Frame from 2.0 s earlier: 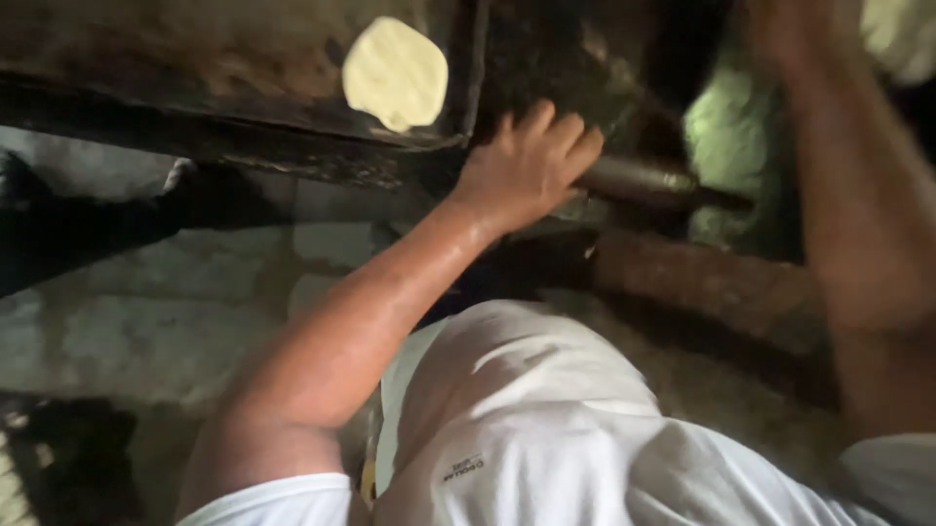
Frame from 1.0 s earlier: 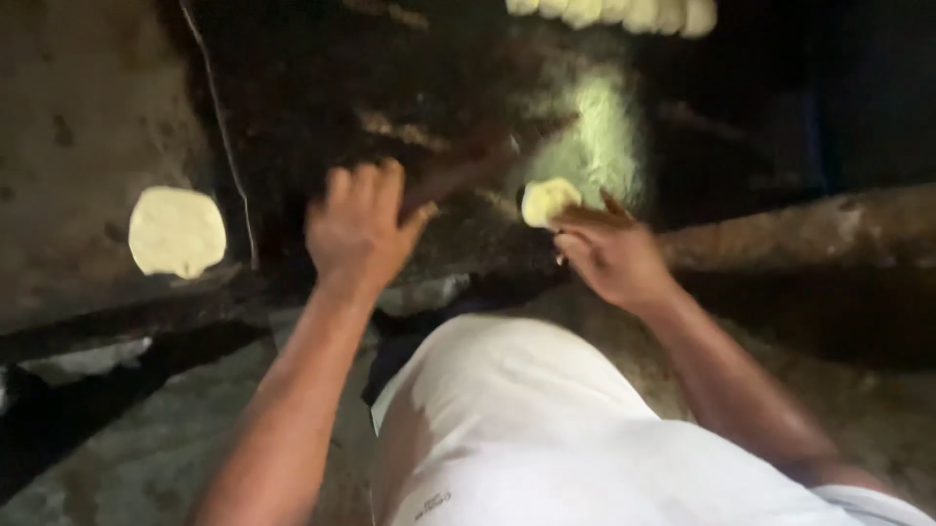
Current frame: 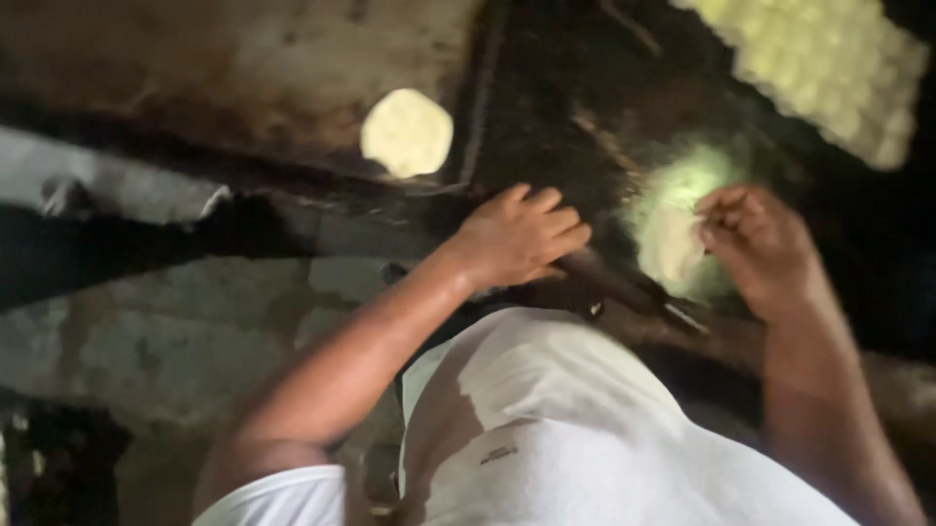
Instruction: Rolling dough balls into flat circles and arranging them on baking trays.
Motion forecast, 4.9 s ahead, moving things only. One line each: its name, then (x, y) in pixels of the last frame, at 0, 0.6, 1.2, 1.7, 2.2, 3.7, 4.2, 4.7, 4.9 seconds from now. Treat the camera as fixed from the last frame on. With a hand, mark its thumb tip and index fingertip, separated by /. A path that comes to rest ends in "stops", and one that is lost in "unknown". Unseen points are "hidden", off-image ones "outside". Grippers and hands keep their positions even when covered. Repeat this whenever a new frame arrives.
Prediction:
wooden rolling pin: (597, 273) (567, 259) (577, 203) (611, 177) (670, 232) (588, 261) (609, 197) (681, 212) (676, 226)
dough piece: (676, 245) (408, 85) stops
dough piece: hidden hidden (808, 99) (702, 254) (415, 12) stops
dough piece: hidden hidden hidden hidden hidden (764, 99) (708, 256) (694, 259) (694, 259)
left hand: (557, 279)/(581, 234) (544, 253)/(554, 241) (552, 233)/(550, 178) (583, 213)/(574, 164) (660, 236)/(644, 186) (558, 263)/(578, 229) (582, 230)/(578, 178) (678, 212)/(657, 173) (662, 228)/(649, 181)
right hand: (693, 233)/(694, 214) (543, 78)/(526, 60) (798, 119)/(828, 80) (656, 306)/(680, 254) (789, 239)/(785, 233) (767, 111)/(768, 89) (662, 301)/(693, 246) (833, 219)/(825, 213) (824, 223)/(818, 221)

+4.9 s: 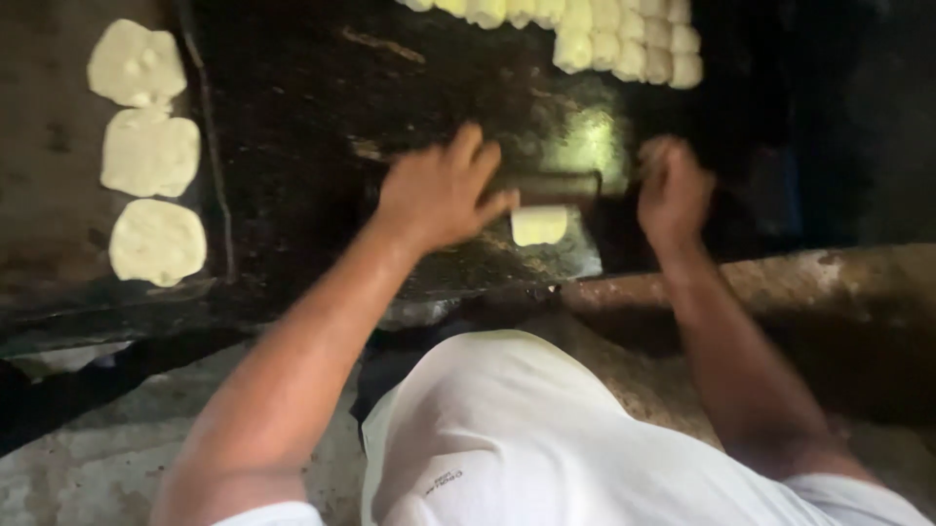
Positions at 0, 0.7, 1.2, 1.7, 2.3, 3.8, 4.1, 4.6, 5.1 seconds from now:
wooden rolling pin: (526, 190) (434, 258) (424, 247) (438, 228) (451, 193) (393, 255) (395, 249) (431, 201) (468, 222)
dough piece: (540, 224) (423, 163) outside stops
dough piece: hidden hidden hidden (612, 47) (542, 245) hidden hidden hidden outside
dough piece: hidden hidden hidden hidden hidden hidden hidden (591, 199) (538, 244)
left hand: (504, 199)/(483, 154) (397, 281)/(403, 233) (387, 265)/(395, 229) (411, 260)/(404, 207) (433, 233)/(413, 176) (369, 282)/(372, 235) (371, 266)/(374, 227) (410, 242)/(385, 193) (450, 241)/(437, 184)
right hand: (658, 152)/(653, 151) (459, 136)/(450, 115) outside (635, 68)/(642, 29) (563, 287)/(564, 249) unknown

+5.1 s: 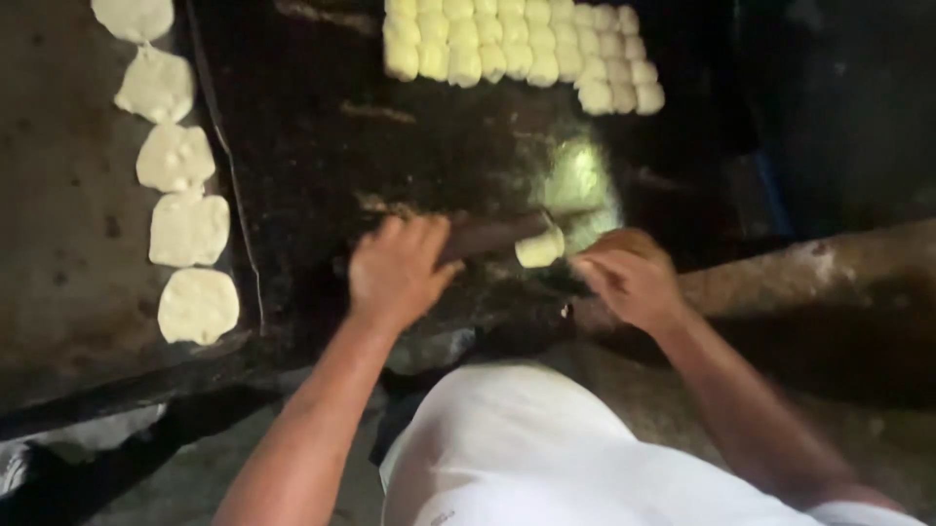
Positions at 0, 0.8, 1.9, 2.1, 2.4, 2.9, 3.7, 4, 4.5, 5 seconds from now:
wooden rolling pin: (471, 238) (440, 301) (415, 284) (422, 244) (434, 218) (502, 240) (479, 284) (448, 304) (457, 309) (439, 252)
dough piece: (540, 247) (526, 229) hidden hidden hidden hidden hidden hidden hidden hidden
dough piece: hidden hidden hidden (568, 91) (513, 250) (513, 250) (474, 254) (38, 319) (120, 330) (120, 330)
left hand: (457, 258)/(436, 208) (409, 323)/(416, 271) (385, 311)/(382, 266) (402, 286)/(384, 236) (416, 264)/(390, 218) (483, 255)/(468, 213) (444, 308)/(449, 264) (431, 311)/(435, 264) (429, 334)/(432, 292) (427, 298)/(401, 252)
right hand: (578, 261)/(578, 256) (546, 225)/(544, 210) (568, 112)/(557, 95) (615, 121)/(612, 95) (556, 263)/(553, 208) (613, 215)/(612, 214) (523, 215)/(516, 200) (209, 256)/(173, 271) (538, 145)/(520, 135) (566, 244)/(555, 202)

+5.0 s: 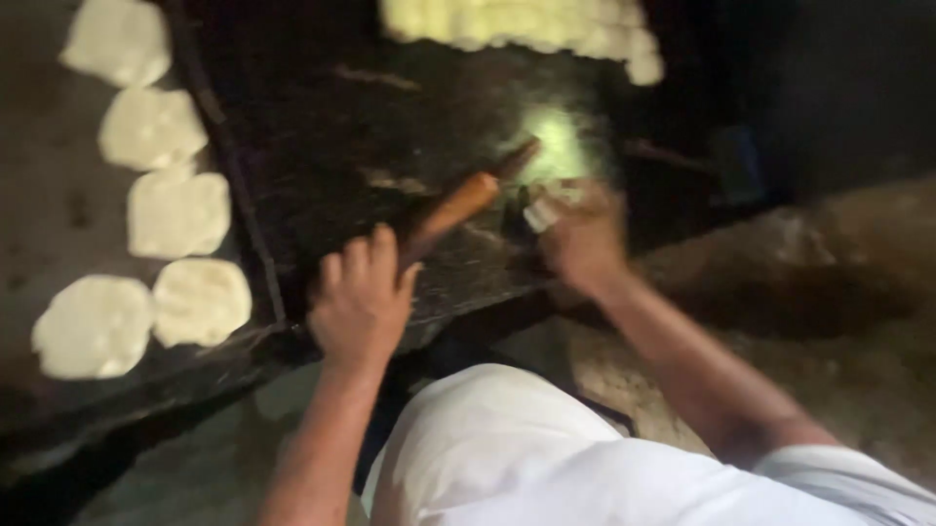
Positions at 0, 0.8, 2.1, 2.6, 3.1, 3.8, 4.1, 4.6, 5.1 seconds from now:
wooden rolling pin: (431, 228) (517, 201) (474, 288) (477, 241) (447, 204) (513, 224) (488, 268) (464, 265) (461, 248)
dough piece: (546, 210) (63, 208) stops
dough piece: hidden (655, 83) (655, 83) (686, 49) (559, 223) (539, 182) (550, 196) (83, 57) (88, 91)
left hand: (422, 276)/(392, 229) (496, 219)/(469, 186) (443, 291)/(448, 276) (446, 287)/(433, 233) (432, 239)/(402, 197) (487, 259)/(494, 206) (459, 290)/(464, 241) (435, 282)/(431, 249) (424, 262)/(433, 230)
right hand: (565, 216)/(553, 172) (629, 163)/(623, 162) (353, 113)/(319, 88) (684, 63)/(698, 37) (547, 281)/(548, 213) (599, 190)/(595, 181) (562, 188)/(568, 175) (130, 84)/(81, 72) outside

